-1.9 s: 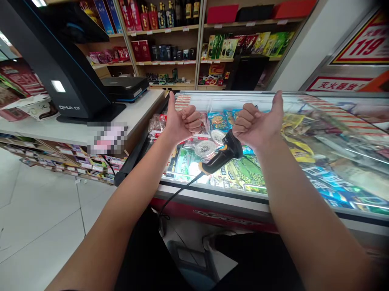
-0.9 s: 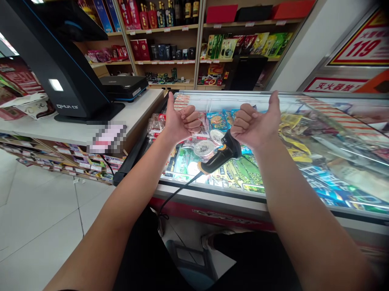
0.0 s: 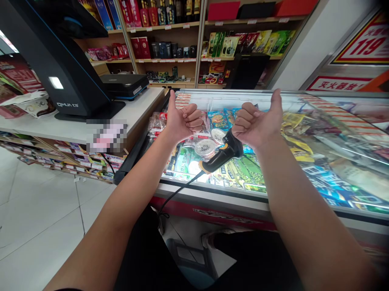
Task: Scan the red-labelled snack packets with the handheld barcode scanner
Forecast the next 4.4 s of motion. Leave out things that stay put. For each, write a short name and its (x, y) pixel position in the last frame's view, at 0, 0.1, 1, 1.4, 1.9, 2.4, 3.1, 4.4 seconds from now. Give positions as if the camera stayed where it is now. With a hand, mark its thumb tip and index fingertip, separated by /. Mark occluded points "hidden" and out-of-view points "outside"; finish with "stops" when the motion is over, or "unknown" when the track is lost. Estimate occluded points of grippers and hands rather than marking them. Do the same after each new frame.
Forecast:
black and yellow barcode scanner: (224, 154) (224, 154) (224, 154) (224, 154) (224, 154) (224, 154) (224, 154) (184, 102)
left hand: (174, 91)/(182, 114) (174, 91)/(182, 114) (174, 91)/(182, 114) (174, 91)/(182, 114) (173, 87)/(183, 113) (174, 86)/(184, 114) (174, 87)/(184, 113) (191, 98)/(186, 105)
right hand: (278, 84)/(257, 113) (278, 84)/(257, 114) (278, 83)/(257, 113) (278, 84)/(257, 114) (276, 83)/(258, 112) (276, 81)/(257, 113) (275, 83)/(256, 113) (196, 128)/(204, 115)

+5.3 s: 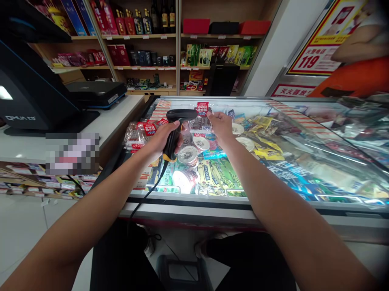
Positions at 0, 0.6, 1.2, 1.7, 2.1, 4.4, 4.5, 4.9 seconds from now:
black and yellow barcode scanner: (176, 130) (184, 141) (149, 117) (153, 121) (155, 118) hidden (163, 131) (169, 130)
red-labelled snack packet: (201, 118) (204, 114) (218, 126) (216, 128) (216, 128) hidden hidden hidden
red-labelled snack packet: hidden hidden (168, 130) (168, 130) (171, 132) (219, 127) stops
red-labelled snack packet: hidden hidden hidden hidden hidden (174, 132) (174, 132) (188, 124)
left hand: (181, 120)/(182, 132) (190, 128)/(190, 141) (155, 107)/(157, 115) (157, 109)/(159, 119) (154, 103)/(164, 116) unknown
right hand: (208, 112)/(211, 118) (209, 112)/(213, 117) (220, 121)/(228, 111) (171, 135)/(173, 137) (176, 128)/(179, 132) (185, 128)/(185, 131) (185, 128)/(185, 131) (194, 123)/(195, 127)

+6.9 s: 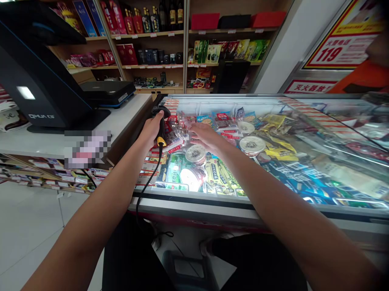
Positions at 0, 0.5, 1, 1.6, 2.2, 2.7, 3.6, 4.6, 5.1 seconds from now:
black and yellow barcode scanner: hidden hidden (168, 119) (183, 128) (165, 121) (171, 125) (184, 133) (170, 127) (175, 124)
red-labelled snack packet: (177, 129) (183, 128) (192, 120) (201, 112) (226, 121) (225, 122) hidden hidden hidden
red-labelled snack packet: hidden hidden hidden hidden (181, 131) (181, 131) (204, 118) (228, 121) (228, 121)
red-labelled snack packet: hidden hidden hidden hidden hidden hidden hidden (183, 132) (195, 118)
right hand: (186, 127)/(186, 127) (180, 136)/(193, 144) (203, 116)/(203, 124) (212, 112)/(206, 113) (236, 117)/(238, 118) (191, 125)/(194, 126) (211, 116)/(210, 116) (194, 132)/(199, 139) (207, 116)/(209, 121)

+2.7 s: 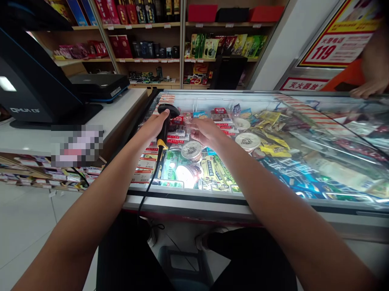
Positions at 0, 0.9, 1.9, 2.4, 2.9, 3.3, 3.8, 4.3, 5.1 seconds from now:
black and yellow barcode scanner: (166, 120) (179, 129) (165, 122) (169, 120) (175, 125) (175, 125) (170, 121) (163, 121) hidden
red-labelled snack packet: (178, 127) (200, 113) (224, 116) (224, 116) hidden hidden hidden hidden hidden
red-labelled snack packet: hidden hidden (178, 128) (191, 113) (200, 110) (200, 110) (222, 114) (219, 112) (219, 112)
right hand: (187, 121)/(189, 121) (207, 111)/(206, 112) (190, 128)/(194, 135) (203, 112)/(205, 116) (209, 109)/(211, 114) (211, 109)/(214, 114) (235, 110)/(237, 114) (190, 124)/(190, 129) (195, 119)/(197, 122)

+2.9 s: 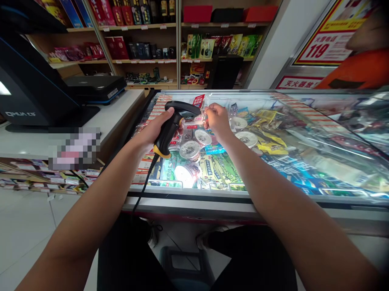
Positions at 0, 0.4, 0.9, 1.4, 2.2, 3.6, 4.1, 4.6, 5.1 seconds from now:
black and yellow barcode scanner: (172, 125) (172, 126) (167, 121) (160, 122) hidden (166, 119) (163, 116) (163, 123) (166, 120)
red-labelled snack packet: (196, 111) (196, 111) (218, 113) (214, 112) stops
red-labelled snack packet: hidden hidden hidden (176, 127) (182, 125) (202, 119) (213, 146) stops
left hand: (173, 103)/(182, 124) (172, 103)/(182, 122) (168, 101)/(176, 117) (161, 105)/(165, 117) unknown
right hand: (206, 109)/(208, 114) (207, 109)/(211, 114) (231, 109)/(233, 113) (188, 124)/(187, 129) (192, 119)/(194, 122) (210, 110)/(213, 112) (216, 117)/(217, 114) (180, 131)/(182, 138) (200, 120)/(197, 117)

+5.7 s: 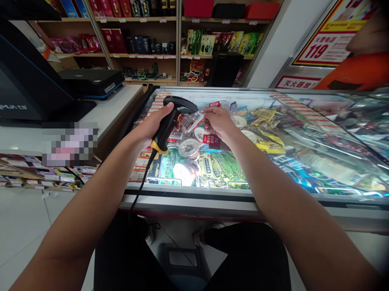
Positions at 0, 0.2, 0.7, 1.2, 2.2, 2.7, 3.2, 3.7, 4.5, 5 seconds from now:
black and yellow barcode scanner: (170, 121) (165, 115) (164, 114) (167, 123) (177, 130) (162, 124) (152, 120) (164, 117) (176, 127) (166, 119)
red-labelled snack packet: (189, 124) (194, 120) (224, 140) (224, 140) (224, 140) (224, 140) hidden hidden hidden hidden
red-labelled snack packet: hidden hidden (176, 129) (176, 129) (199, 132) (213, 134) (213, 134) hidden hidden hidden
red-labelled snack packet: hidden hidden hidden hidden hidden hidden (159, 134) (176, 124) (202, 131) (210, 131)
left hand: (171, 98)/(179, 114) (165, 94)/(175, 111) (164, 94)/(173, 108) (173, 106)/(178, 120) (186, 113)/(186, 131) unknown
right hand: (203, 117)/(201, 113) (213, 108)/(208, 110) (228, 114)/(227, 115) (183, 128)/(186, 127) (201, 116)/(202, 119) (211, 112)/(218, 113) (168, 134)/(168, 135) (181, 124)/(181, 124) (204, 112)/(203, 114) (212, 117)/(212, 118)

